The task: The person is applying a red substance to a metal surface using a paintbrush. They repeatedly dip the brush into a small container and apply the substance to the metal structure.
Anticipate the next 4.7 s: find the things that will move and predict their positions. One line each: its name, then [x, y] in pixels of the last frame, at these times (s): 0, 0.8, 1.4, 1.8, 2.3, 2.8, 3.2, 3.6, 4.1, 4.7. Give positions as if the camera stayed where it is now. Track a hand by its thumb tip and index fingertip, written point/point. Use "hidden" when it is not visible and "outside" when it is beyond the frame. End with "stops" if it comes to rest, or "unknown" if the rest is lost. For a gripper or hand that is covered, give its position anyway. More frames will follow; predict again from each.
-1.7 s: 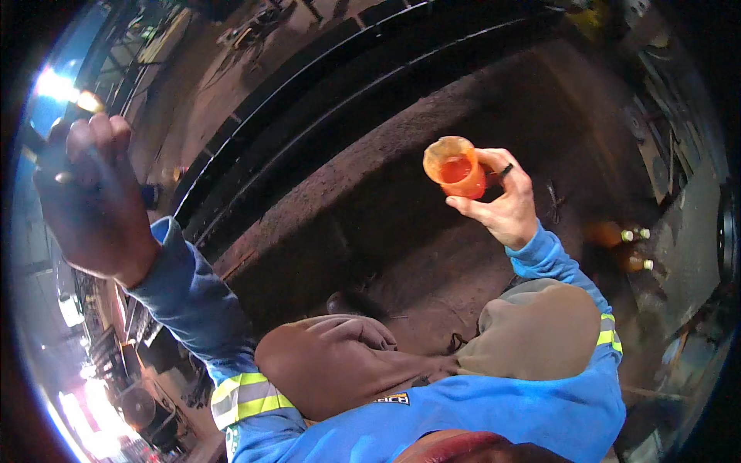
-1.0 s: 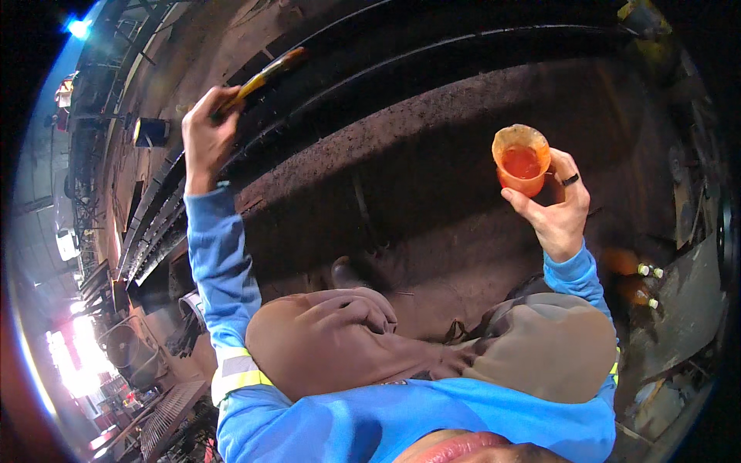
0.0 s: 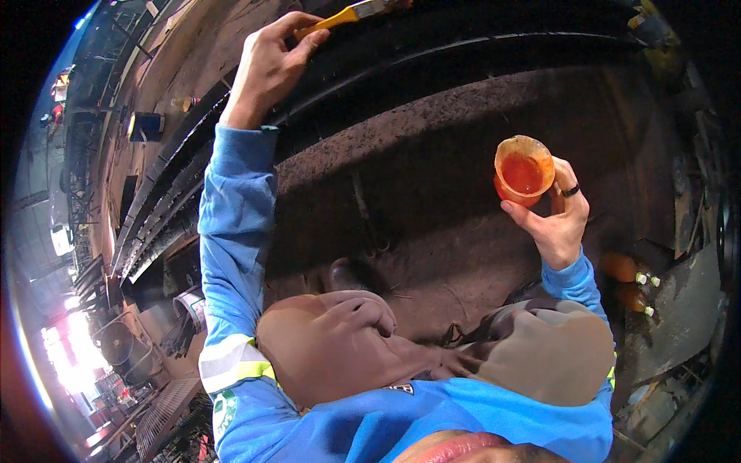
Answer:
yellow-handled paintbrush: [347, 15] [305, 45] [255, 88] [262, 55] [254, 85] [285, 52] [246, 83] [243, 82] [270, 74] [322, 69]
left hand: [320, 37]/[318, 27] [280, 64]/[278, 51] [233, 113]/[231, 99] [240, 78]/[239, 64] [233, 101]/[234, 87] [257, 70]/[255, 57] [221, 101]/[219, 90] [221, 100]/[220, 87] [252, 111]/[250, 99] [320, 106]/[303, 99]

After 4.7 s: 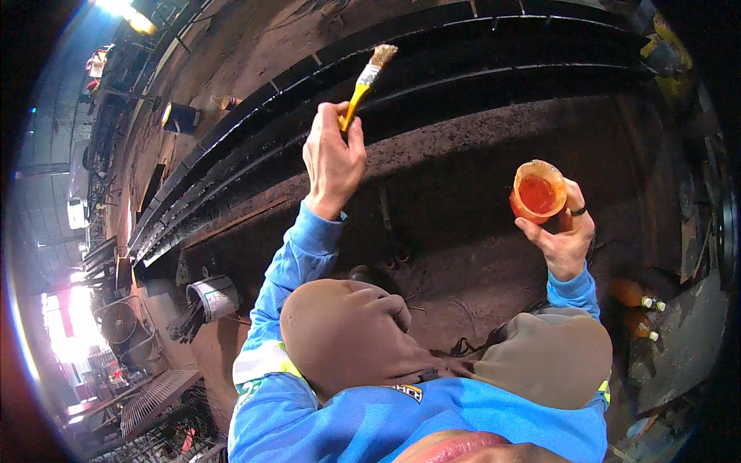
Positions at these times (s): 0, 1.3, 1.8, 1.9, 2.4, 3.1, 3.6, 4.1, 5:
yellow-handled paintbrush: [362, 84] [423, 56] [465, 34] [483, 37] [472, 49] [429, 43] [356, 65] [465, 55] [319, 98]
small plastic cup of red paint: [538, 192] [564, 204] [565, 202] [563, 204] [559, 203] [553, 198] [558, 185] [557, 195] [568, 178]
left hand: [357, 118]/[343, 109] [426, 85]/[410, 79] [467, 56]/[448, 52] [482, 60]/[465, 52] [468, 74]/[451, 64] [425, 70]/[409, 64] [352, 91]/[338, 86] [454, 69]/[443, 58] [322, 121]/[309, 121]
right hand: [517, 221]/[544, 182] [541, 233]/[573, 195] [541, 233]/[573, 195] [540, 235]/[571, 196] [538, 234]/[569, 195] [529, 229]/[558, 186] [532, 216]/[563, 173] [533, 225]/[564, 184] [546, 207]/[572, 163]

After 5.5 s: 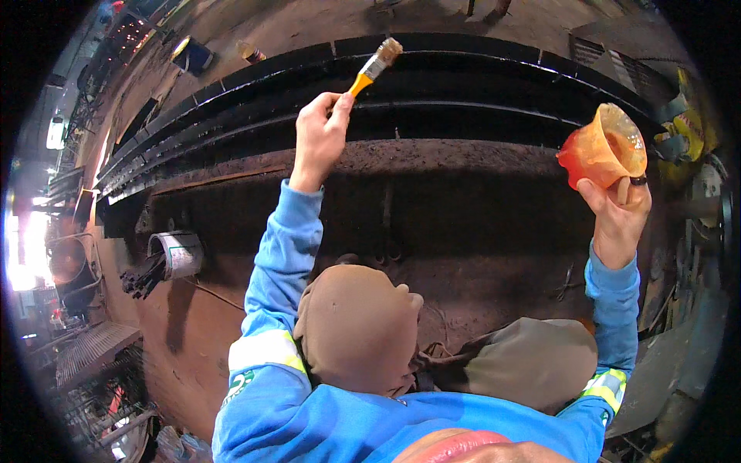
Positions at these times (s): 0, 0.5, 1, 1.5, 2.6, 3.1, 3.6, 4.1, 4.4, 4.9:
yellow-handled paintbrush: [364, 79] [344, 94] [340, 85] [339, 97] [427, 45] [339, 60] [326, 57] [421, 106] [432, 119] [413, 114]
small plastic cup of red paint: [602, 148] [548, 127] [523, 145] [526, 147] [520, 151] [528, 150] [495, 141] [481, 145] stops
left hand: [348, 97]/[346, 107] [328, 110]/[339, 124] [324, 106]/[325, 102] [336, 127]/[328, 112] [420, 40]/[410, 37] [315, 71]/[319, 56] [278, 69]/[285, 47] [364, 100]/[393, 80] [382, 117]/[389, 101] [375, 133]/[375, 112]
right hand: [577, 183]/[605, 136] [524, 175]/[552, 108] [501, 184]/[526, 130] [503, 191]/[528, 135] [498, 202]/[527, 135] [505, 198]/[535, 134] [487, 178]/[507, 128] [476, 181]/[493, 130] [474, 179]/[491, 132] [469, 182]/[488, 133]

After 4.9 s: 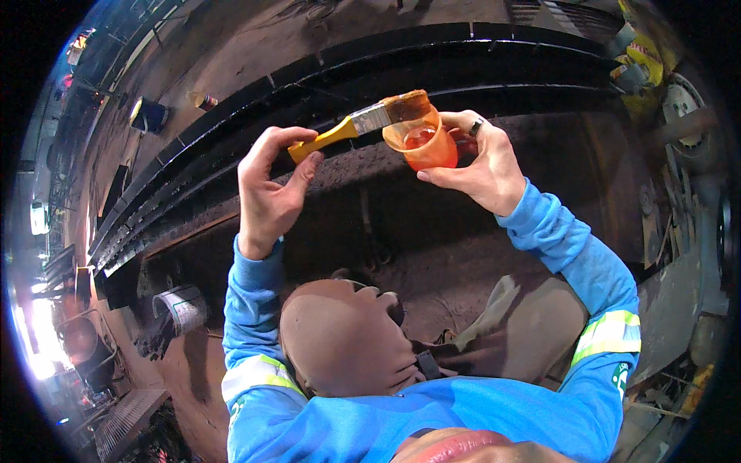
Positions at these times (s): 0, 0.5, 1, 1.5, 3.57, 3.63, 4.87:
yellow-handled paintbrush: [350, 127] [87, 110] [282, 120] [269, 117] [322, 87] stops
small plastic cup of red paint: [420, 139] [430, 129] [459, 108] [501, 94] [590, 99] [597, 98] [596, 96]
left hand: [319, 156]/[313, 136] [107, 164]/[96, 126] [267, 136]/[263, 129] [257, 127]/[253, 118] [311, 97]/[305, 88] [304, 100]/[298, 93] [312, 96]/[302, 90]
right hand: [423, 176]/[430, 122] [429, 169]/[438, 113] [446, 159]/[459, 91] [486, 147]/[502, 79] [601, 129]/[608, 92] [607, 128]/[613, 95] [609, 140]/[609, 113]

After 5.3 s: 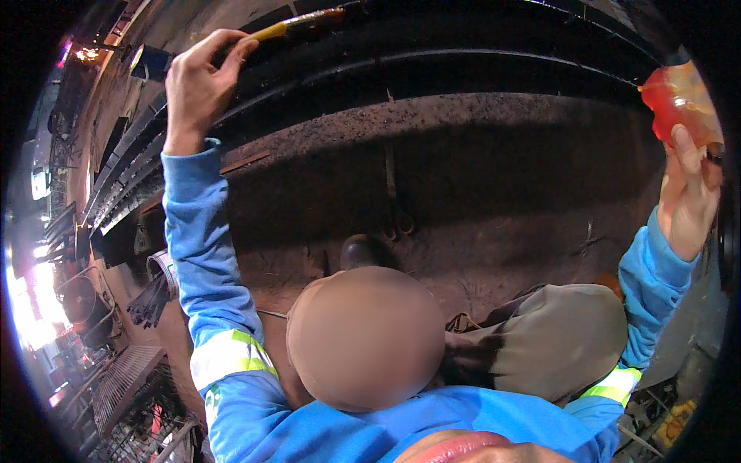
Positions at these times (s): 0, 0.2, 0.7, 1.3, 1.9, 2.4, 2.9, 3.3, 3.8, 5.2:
yellow-handled paintbrush: [281, 28] [283, 37] [279, 35] [228, 54] [286, 58] [265, 41] [222, 75] [190, 74] [242, 49] [248, 62]
small plastic cup of red paint: [678, 104] [674, 96] [657, 89] [657, 93] [652, 90] [648, 86] [650, 88] [648, 86] [645, 86] [632, 86]
left hand: [249, 42]/[245, 36] [248, 55]/[245, 47] [257, 59]/[245, 55] [228, 75]/[217, 80] [258, 82]/[254, 82] [256, 56]/[248, 59] [204, 104]/[202, 94] [204, 72]/[203, 62] [222, 72]/[220, 66] [225, 84]/[221, 80]
right hand: [681, 141]/[679, 109] [666, 127]/[675, 97] [643, 115]/[658, 80] [646, 120]/[658, 87] [644, 116]/[654, 84] [641, 113]/[652, 81] [642, 113]/[652, 83] [640, 111]/[651, 81] [635, 115]/[648, 82] [617, 113]/[638, 72]

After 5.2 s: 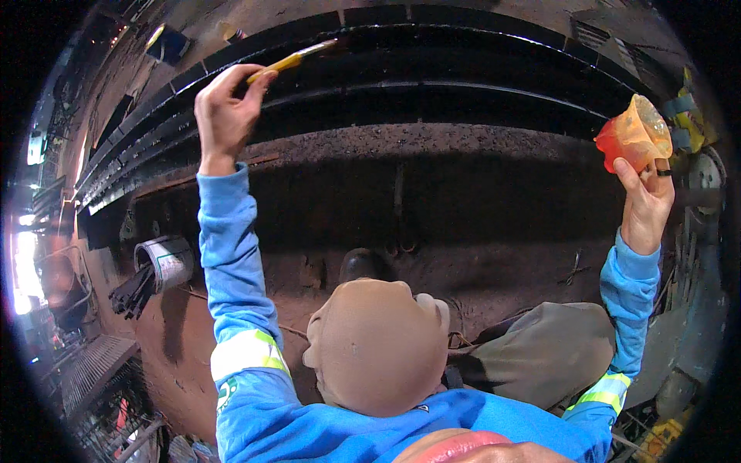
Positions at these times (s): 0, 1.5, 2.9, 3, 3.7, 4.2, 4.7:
yellow-handled paintbrush: [293, 59] [633, 209] [599, 164] [604, 161] hidden [594, 76] [581, 56]
small plastic cup of red paint: [633, 137] [610, 206] [604, 201] [602, 202] [592, 205] [594, 211] [594, 214]
left hand: [266, 75]/[261, 70] [619, 193]/[633, 191] [590, 161]/[584, 145] [594, 156]/[588, 141] unknown
right hand: [618, 159]/[639, 124] [596, 225]/[624, 203] [590, 218]/[611, 200] [587, 221]/[609, 202] [579, 220]/[598, 205] [580, 223]/[600, 211] [579, 226]/[600, 214]

